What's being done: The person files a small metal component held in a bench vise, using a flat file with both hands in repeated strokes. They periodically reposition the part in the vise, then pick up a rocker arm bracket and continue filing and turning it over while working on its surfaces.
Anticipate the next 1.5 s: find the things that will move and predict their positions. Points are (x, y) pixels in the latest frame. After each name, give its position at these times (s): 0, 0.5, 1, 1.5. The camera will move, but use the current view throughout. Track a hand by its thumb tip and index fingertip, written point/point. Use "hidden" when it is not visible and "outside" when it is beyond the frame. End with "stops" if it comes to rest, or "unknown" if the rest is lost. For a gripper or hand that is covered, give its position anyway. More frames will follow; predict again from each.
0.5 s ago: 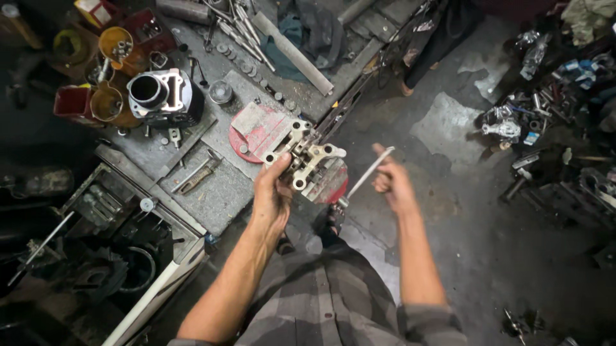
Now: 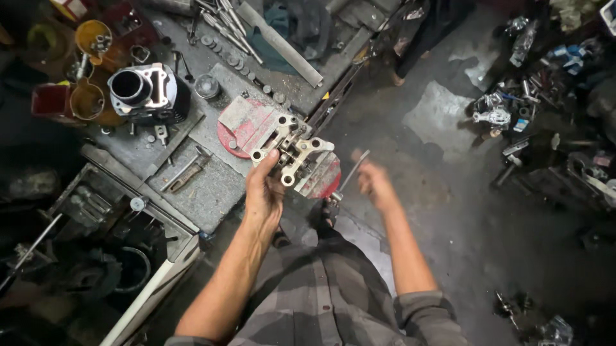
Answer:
steel vise handle: (352, 172) (344, 183) (317, 232) (343, 191)
right hand: (350, 166)/(343, 155) (339, 182)/(334, 180) (305, 257)/(293, 248) (336, 184)/(339, 182)

